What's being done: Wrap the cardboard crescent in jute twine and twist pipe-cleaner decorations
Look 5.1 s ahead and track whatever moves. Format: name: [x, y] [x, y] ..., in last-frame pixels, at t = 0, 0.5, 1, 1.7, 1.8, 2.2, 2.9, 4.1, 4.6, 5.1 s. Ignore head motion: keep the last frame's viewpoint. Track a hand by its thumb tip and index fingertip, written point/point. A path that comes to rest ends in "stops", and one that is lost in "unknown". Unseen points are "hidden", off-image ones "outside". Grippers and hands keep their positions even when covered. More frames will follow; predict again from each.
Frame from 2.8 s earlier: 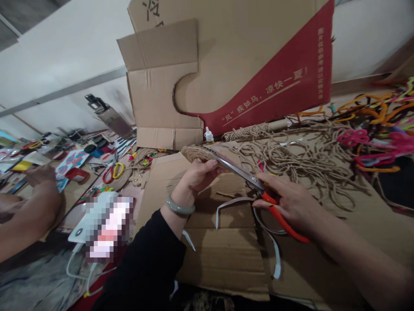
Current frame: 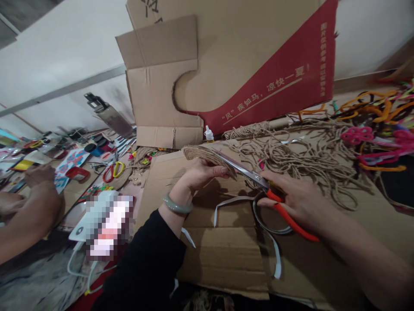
jute-wrapped cardboard crescent: [209, 155] [213, 157] [232, 168] [217, 151] [212, 150] [212, 157] [213, 159] [217, 163] [222, 156] [244, 169]
large red-and-yellow-handled scissors: [263, 183] [263, 180] [267, 175] [273, 175] [269, 176] [267, 182] [266, 185] [270, 187] [276, 171] [264, 165]
left hand: [228, 170]/[228, 165] [229, 171]/[230, 166] [255, 197]/[248, 198] [214, 149]/[213, 154] [211, 149]/[210, 151] [223, 166]/[218, 159] [224, 173]/[225, 162] [232, 180]/[230, 175] [229, 171]/[229, 164] [246, 195]/[241, 193]
right hand: [259, 200]/[254, 178] [260, 197]/[258, 178] [255, 186]/[256, 166] [263, 189]/[265, 166] [260, 190]/[261, 168] [260, 199]/[257, 176] [259, 202]/[253, 180] [262, 202]/[254, 180] [266, 183]/[267, 163] [251, 181]/[255, 160]

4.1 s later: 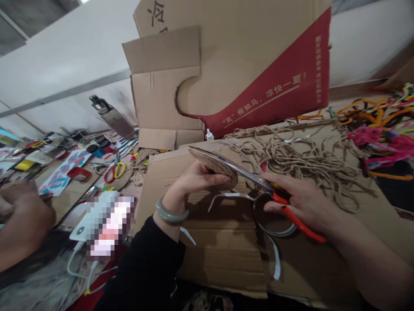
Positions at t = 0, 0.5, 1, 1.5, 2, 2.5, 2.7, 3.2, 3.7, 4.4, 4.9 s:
jute-wrapped cardboard crescent: [218, 165] [223, 158] [244, 171] [243, 150] [220, 147] [201, 147] [190, 142] [184, 139] [184, 139] [185, 137] [186, 135]
large red-and-yellow-handled scissors: [268, 188] [275, 173] [263, 167] [288, 131] [276, 137] [270, 140] [266, 148] [263, 161] [259, 163] stops
left hand: [232, 182]/[230, 176] [230, 173]/[230, 166] [246, 196]/[241, 195] [237, 157]/[234, 167] [228, 152]/[227, 153] [225, 150]/[226, 150] [211, 145]/[213, 145] [208, 145]/[209, 143] [208, 145]/[209, 144] [206, 144]/[207, 145] [209, 147]/[208, 148]
right hand: [261, 203]/[253, 182] [265, 184]/[266, 166] [250, 183]/[254, 163] [263, 143]/[278, 138] [254, 147]/[263, 136] [249, 157]/[260, 142] [254, 164]/[260, 144] [259, 173]/[256, 156] [257, 175]/[253, 158] [258, 176]/[253, 161] [257, 180]/[253, 160]

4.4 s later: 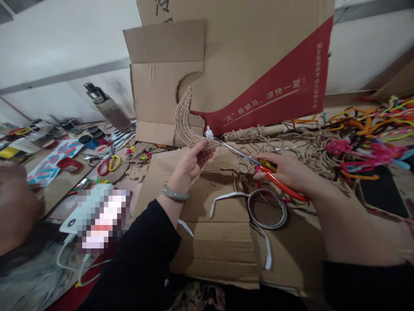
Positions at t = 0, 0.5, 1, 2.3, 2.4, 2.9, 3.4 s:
jute-wrapped cardboard crescent: [186, 132] [187, 130] [187, 131] [224, 183] [224, 184] [234, 176] [232, 176]
large red-and-yellow-handled scissors: [256, 163] [255, 164] [254, 167] [259, 160] [259, 159] [270, 149] [266, 150]
left hand: [206, 141]/[207, 142] [209, 143]/[208, 144] [208, 144]/[207, 144] [209, 141]/[209, 141] [212, 144]/[211, 142] [219, 154]/[217, 151] [217, 149]/[212, 153]
right hand: [255, 174]/[251, 160] [253, 178]/[251, 159] [253, 178]/[247, 162] [251, 172]/[249, 158] [252, 171]/[250, 156] [257, 161]/[260, 148] [255, 162]/[258, 149]

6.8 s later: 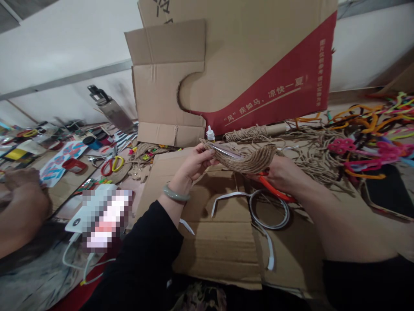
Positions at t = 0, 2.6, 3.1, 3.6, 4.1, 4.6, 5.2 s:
jute-wrapped cardboard crescent: [250, 164] [249, 164] [239, 151] [251, 160] [251, 156] [250, 162] [244, 159]
left hand: [216, 151]/[214, 147] [219, 152]/[215, 150] [212, 146]/[209, 146] [222, 150]/[219, 151] [222, 151]/[221, 152] [231, 160]/[232, 165] [238, 163]/[232, 172]
right hand: [249, 174]/[246, 168] [256, 167]/[254, 158] [260, 169]/[259, 153] [253, 157]/[252, 157] [259, 150]/[262, 152] [250, 159]/[252, 158] [243, 165]/[243, 162]

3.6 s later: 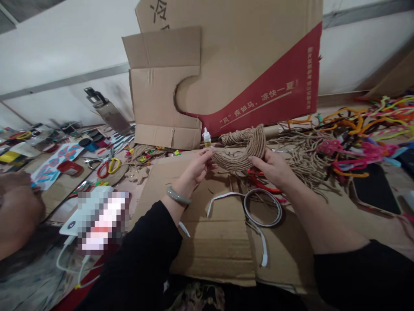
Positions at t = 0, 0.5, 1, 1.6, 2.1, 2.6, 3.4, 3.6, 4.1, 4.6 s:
jute-wrapped cardboard crescent: [245, 161] [245, 157] [244, 162] [238, 159] [235, 157] [237, 151] [241, 141] [244, 138] [248, 135] [239, 143]
left hand: [217, 151]/[214, 152] [217, 152]/[216, 153] [226, 161]/[227, 165] [232, 163]/[226, 173] [233, 162]/[226, 171] [233, 163]/[227, 173] [236, 168]/[232, 175] [238, 169]/[233, 177] [236, 168]/[232, 177] [235, 164]/[231, 176]
right hand: [247, 158]/[246, 158] [252, 151]/[255, 152] [243, 160]/[246, 159] [237, 165]/[238, 163] [236, 164]/[231, 154] [237, 163]/[235, 154] [240, 159]/[241, 154] [241, 158]/[244, 153] [244, 157]/[245, 150] [238, 162]/[238, 154]

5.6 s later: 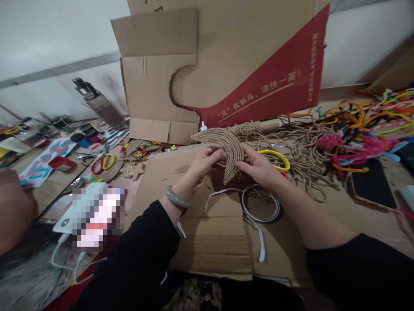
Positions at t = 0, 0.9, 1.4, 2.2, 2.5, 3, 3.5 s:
jute-wrapped cardboard crescent: [230, 143] [221, 145] [221, 145] [222, 139] [222, 137] [227, 135] [227, 132]
left hand: [226, 150]/[224, 156] [219, 146]/[221, 146] [223, 148]/[222, 149] [234, 158]/[227, 163] [235, 160]/[228, 165] [238, 164]/[232, 167] [238, 163]/[233, 166]
right hand: [233, 164]/[229, 152] [230, 168]/[223, 154] [229, 169]/[223, 155] [235, 160]/[231, 146] [234, 161]/[230, 147] [235, 160]/[233, 145] [236, 159]/[235, 144]

